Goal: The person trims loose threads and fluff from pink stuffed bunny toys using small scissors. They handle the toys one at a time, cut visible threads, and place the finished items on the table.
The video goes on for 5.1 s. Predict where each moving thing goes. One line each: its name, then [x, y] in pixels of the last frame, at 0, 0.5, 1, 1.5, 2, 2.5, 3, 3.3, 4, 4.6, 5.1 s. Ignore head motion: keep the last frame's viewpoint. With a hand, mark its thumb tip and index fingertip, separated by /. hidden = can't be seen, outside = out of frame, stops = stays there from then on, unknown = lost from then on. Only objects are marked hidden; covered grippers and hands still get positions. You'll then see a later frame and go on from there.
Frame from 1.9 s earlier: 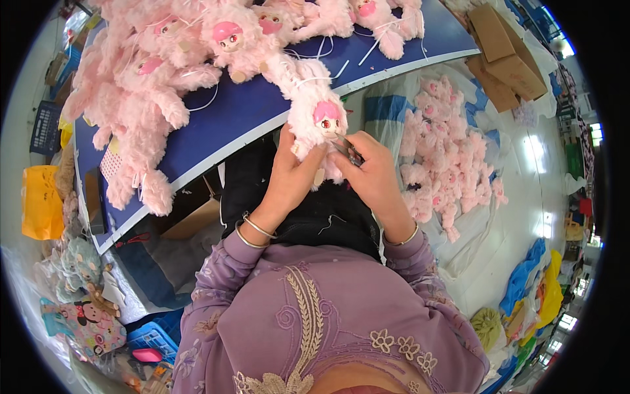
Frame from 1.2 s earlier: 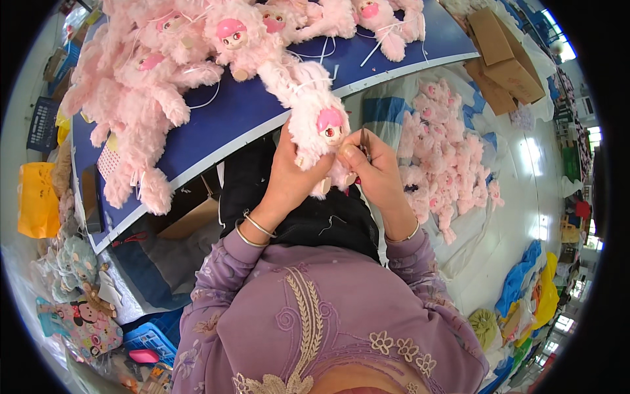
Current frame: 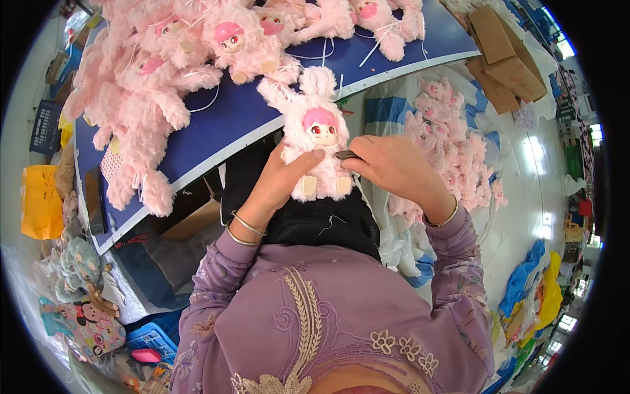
small thread scissors with pink ribbon: [346, 155] [345, 157] [389, 168] [413, 137] [413, 133] [419, 134] [348, 115] [347, 133] hidden hidden [459, 133]
pink plush bunny: [315, 136] [319, 139] [320, 139] [341, 148] [362, 149] hidden hidden hidden hidden hidden hidden
pink plush bunny: [138, 158] [138, 158] [138, 158] [138, 158] [138, 158] [145, 160] [256, 168] [286, 178] [300, 143] [293, 134] [524, 101]
left hand: [320, 153]/[321, 133] [325, 158]/[325, 136] [323, 157]/[319, 134] [335, 176]/[328, 136] [315, 176]/[319, 140] [171, 137]/[139, 113] [233, 149]/[271, 141] [275, 161]/[315, 151] [283, 133]/[286, 119] [242, 79]/[244, 74] [172, 87]/[160, 74]
right hand: [347, 165]/[364, 158] [346, 168]/[356, 161] [381, 166]/[380, 164] [396, 134]/[391, 140] [409, 122]/[407, 117] [410, 127]/[401, 122] [326, 130]/[320, 105] [324, 146]/[317, 119] [336, 157]/[336, 135] [332, 159]/[328, 144] [471, 123]/[450, 103]

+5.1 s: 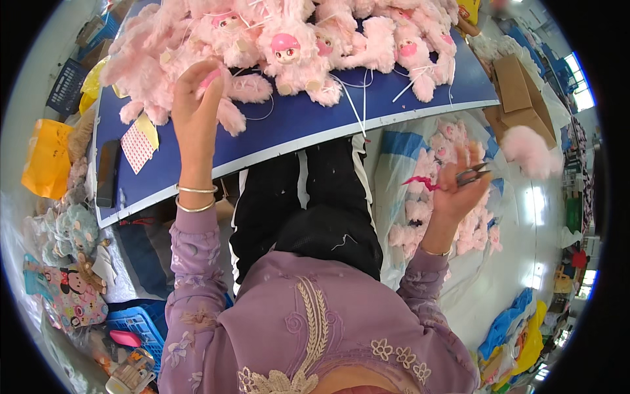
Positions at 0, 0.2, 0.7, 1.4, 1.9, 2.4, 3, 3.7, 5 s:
small thread scissors with pink ribbon: [471, 175] [420, 164] [391, 166] hidden hidden [376, 180] [367, 195] [450, 183] [306, 146]
pink plush bunny: [532, 153] [507, 191] hidden hidden hidden hidden hidden hidden hidden
pink plush bunny: [207, 81] [207, 81] [208, 93] [252, 88] [380, 167] [345, 151] [342, 173] [524, 174] hidden
pink plush bunny: [151, 92] [151, 92] [145, 117] [154, 122] stops
left hand: [223, 81]/[211, 65] [228, 112]/[211, 90] [241, 123]/[239, 97] [263, 116]/[241, 57] [347, 186]/[349, 141] [356, 175]/[346, 141] [332, 134]/[336, 123] [175, 109]/[179, 98] [215, 225]/[214, 220]
right hand: [482, 167]/[467, 147] [404, 162]/[395, 155] [373, 165]/[367, 163] [356, 168]/[355, 158] [382, 175]/[373, 148] [353, 184]/[362, 152] [345, 204]/[346, 170] [461, 165]/[448, 154] [304, 149]/[298, 151]

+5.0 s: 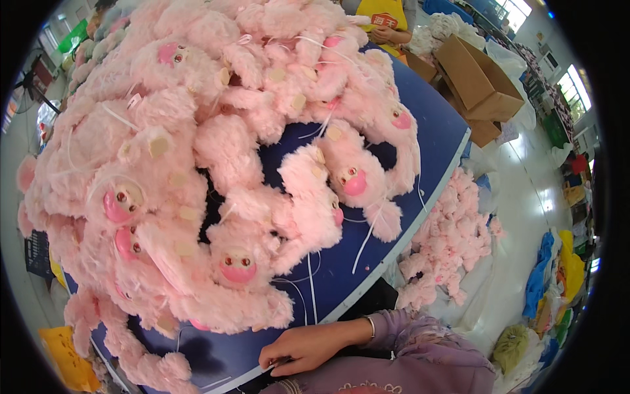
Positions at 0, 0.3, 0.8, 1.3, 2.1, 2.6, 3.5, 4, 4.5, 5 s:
small thread scissors with pink ribbon: [279, 362] [298, 371] [331, 382] [363, 390] [370, 363] [356, 363] [356, 368] [356, 361] [477, 315] [405, 335]
pink plush bunny: [143, 364] [143, 364] [143, 364] [161, 369] [312, 390] [295, 386] [297, 384] [305, 370] [552, 289] hidden
left hand: [233, 372]/[230, 365] [236, 391]/[234, 386] [166, 367]/[133, 355] [175, 364]/[156, 350] outside/[284, 377] [257, 380]/[250, 364] [210, 370]/[233, 345] [320, 389]/[298, 355] [181, 339]/[158, 323] [122, 332]/[110, 323]
right hand: [278, 373]/[273, 367] [289, 362]/[284, 361] [365, 386]/[350, 389] outside [345, 380]/[339, 358] [334, 376]/[330, 359] [334, 377]/[330, 360] [336, 373]/[333, 352] [485, 302]/[481, 292] [384, 338]/[379, 335]

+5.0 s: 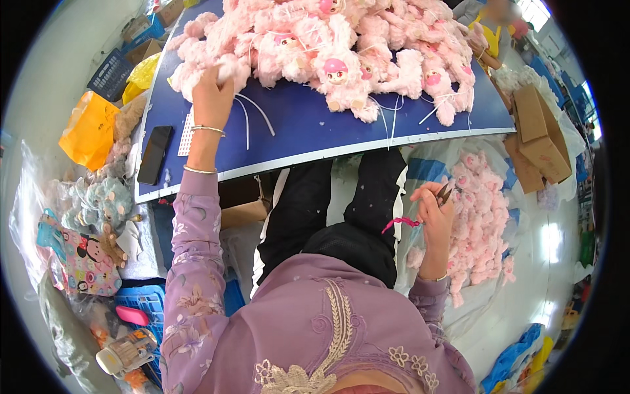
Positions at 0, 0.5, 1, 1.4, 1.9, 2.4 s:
small thread scissors with pink ribbon: [443, 195] [408, 186] [402, 200] [403, 204] [409, 208] [505, 225]
pink plush bunny: [219, 71] [322, 143] [360, 184] [364, 190] [366, 187] [515, 178]
left hand: [228, 77]/[222, 68] [306, 58]/[319, 61] [348, 115]/[374, 127] [367, 150]/[374, 143] [338, 113]/[356, 120] [222, 123]/[228, 114]
right hand: [426, 189]/[422, 187] [385, 199]/[396, 148] [379, 204]/[379, 194] [379, 209]/[383, 205] [386, 212]/[391, 210] [497, 215]/[507, 207]

